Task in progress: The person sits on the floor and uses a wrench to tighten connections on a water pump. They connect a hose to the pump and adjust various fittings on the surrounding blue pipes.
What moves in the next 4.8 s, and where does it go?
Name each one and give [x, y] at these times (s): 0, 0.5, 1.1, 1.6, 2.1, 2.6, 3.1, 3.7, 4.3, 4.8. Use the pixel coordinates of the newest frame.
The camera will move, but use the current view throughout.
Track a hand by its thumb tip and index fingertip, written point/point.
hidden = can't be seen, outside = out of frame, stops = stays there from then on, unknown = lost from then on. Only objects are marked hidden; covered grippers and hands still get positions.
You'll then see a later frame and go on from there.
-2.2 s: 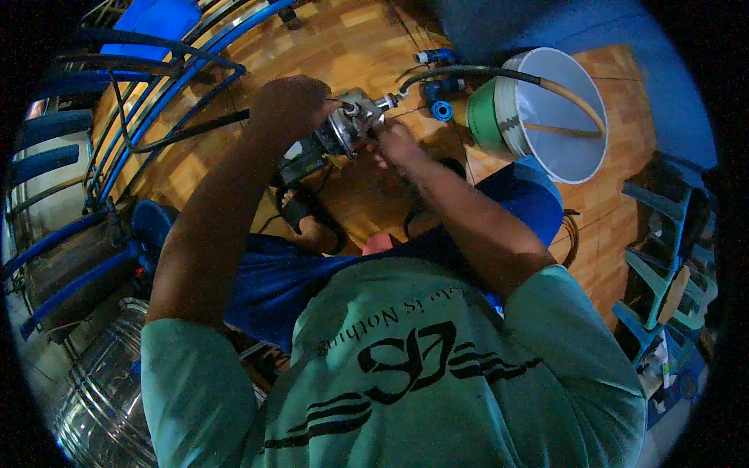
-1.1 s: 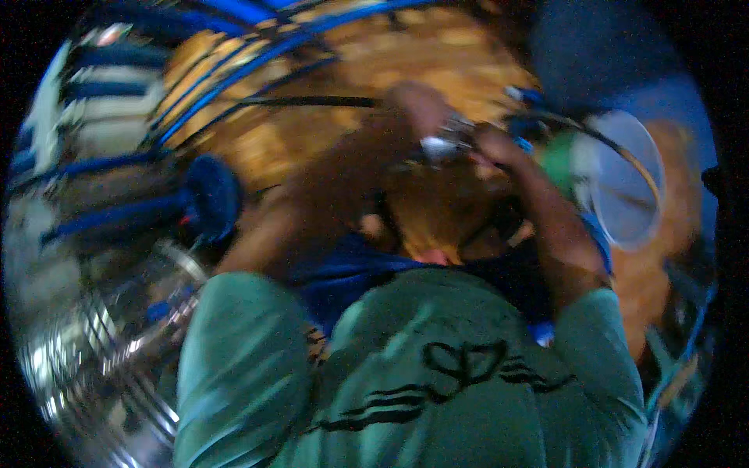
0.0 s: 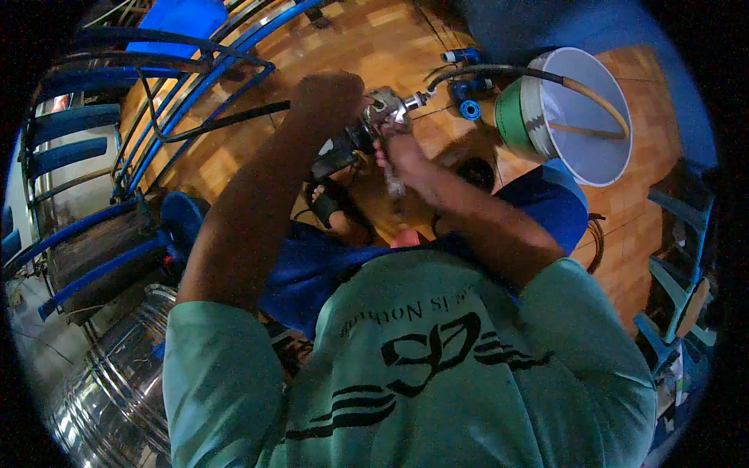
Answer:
metal wrench: [390, 170] [414, 115] [426, 133] [409, 165] [413, 123] [436, 133] [423, 143] [406, 170] [413, 107] [404, 130]
black hose: [222, 122] [225, 121] [226, 122] [224, 127] [227, 126] [235, 130] [229, 137] [222, 131] [224, 128] [226, 136]
left hand: [367, 109]/[345, 99] [371, 104]/[349, 97] [370, 103]/[347, 96] [361, 109]/[343, 101] [362, 107]/[346, 98] [367, 115]/[354, 113] [370, 115]/[369, 113] [367, 107]/[352, 99] [365, 109]/[354, 98] [369, 109]/[346, 102]
right hand: [384, 124]/[375, 130] [403, 106]/[410, 116] [408, 123]/[412, 134] [397, 124]/[391, 137] [399, 114]/[404, 124] [414, 121]/[423, 128] [416, 126]/[412, 134] [392, 135]/[384, 137] [409, 116]/[411, 114] [393, 124]/[392, 132]

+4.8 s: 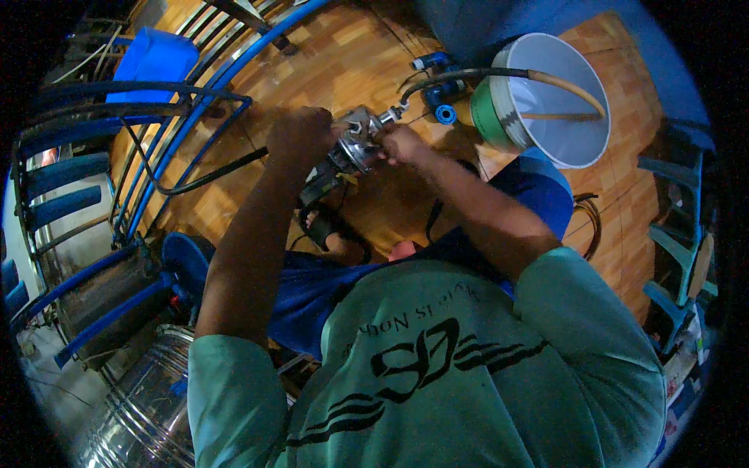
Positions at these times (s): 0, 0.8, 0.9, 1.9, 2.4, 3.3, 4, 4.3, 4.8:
metal wrench: [384, 145] [384, 121] [385, 122] [406, 146] [423, 138] [418, 137] [386, 123] [418, 117] [418, 133]
black hose: [213, 175] [213, 172] [214, 170] [231, 158] [259, 143] [221, 162] [220, 166] [219, 172] [223, 164]
left hand: [345, 131]/[322, 127] [345, 133]/[321, 129] [345, 133]/[321, 129] [353, 131]/[342, 126] [357, 127]/[346, 127] [319, 142]/[307, 138] [334, 133]/[320, 132] [341, 131]/[327, 131] [340, 125]/[325, 127]
right hand: [372, 141]/[373, 148] [373, 127]/[381, 124] [373, 128]/[380, 124] [410, 157]/[410, 150] [421, 144]/[420, 136] [384, 136]/[382, 129] [377, 125]/[384, 122] [378, 127]/[389, 123] [387, 137]/[390, 131]

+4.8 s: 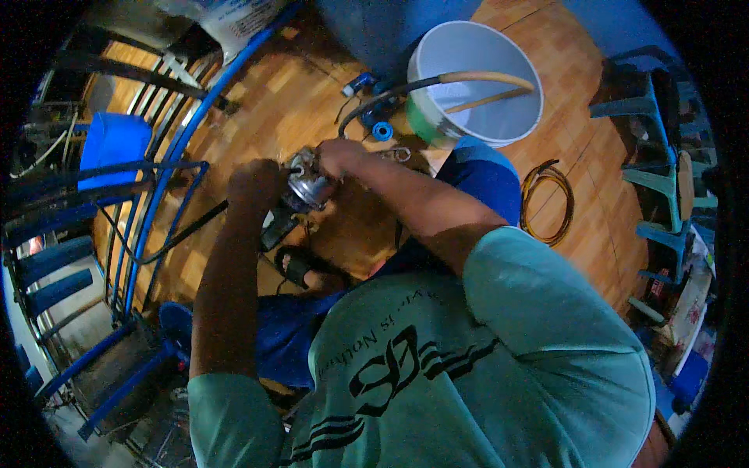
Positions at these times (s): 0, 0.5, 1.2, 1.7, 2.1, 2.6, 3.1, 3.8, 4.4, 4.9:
metal wrench: [357, 158] [398, 129] [476, 154] [426, 156] [397, 158] [369, 162] hidden hidden hidden hidden
black hose: [185, 233] [185, 232] [170, 241] [183, 232] [187, 215] [193, 194] [151, 263] [173, 240] stops
left hand: [282, 172]/[270, 177] [283, 176]/[265, 180] [247, 186]/[238, 178] [254, 191]/[246, 190] [248, 201]/[244, 197] [257, 188]/[250, 180] [203, 223]/[194, 215] [173, 73]/[176, 51] [144, 203]/[154, 185] [138, 238]/[140, 224]
right hand: [329, 170]/[331, 164] [415, 143]/[405, 124] [487, 171]/[482, 151] [381, 139]/[380, 140] [361, 136]/[362, 138] [382, 180]/[385, 171] unknown

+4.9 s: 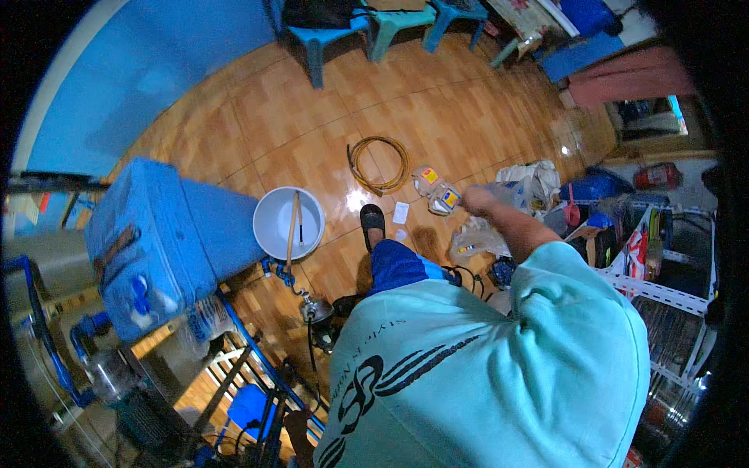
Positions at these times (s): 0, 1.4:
left hand: [309, 382]/[305, 383] [316, 1]/[316, 2]
right hand: [456, 206]/[462, 202] [621, 314]/[614, 328]

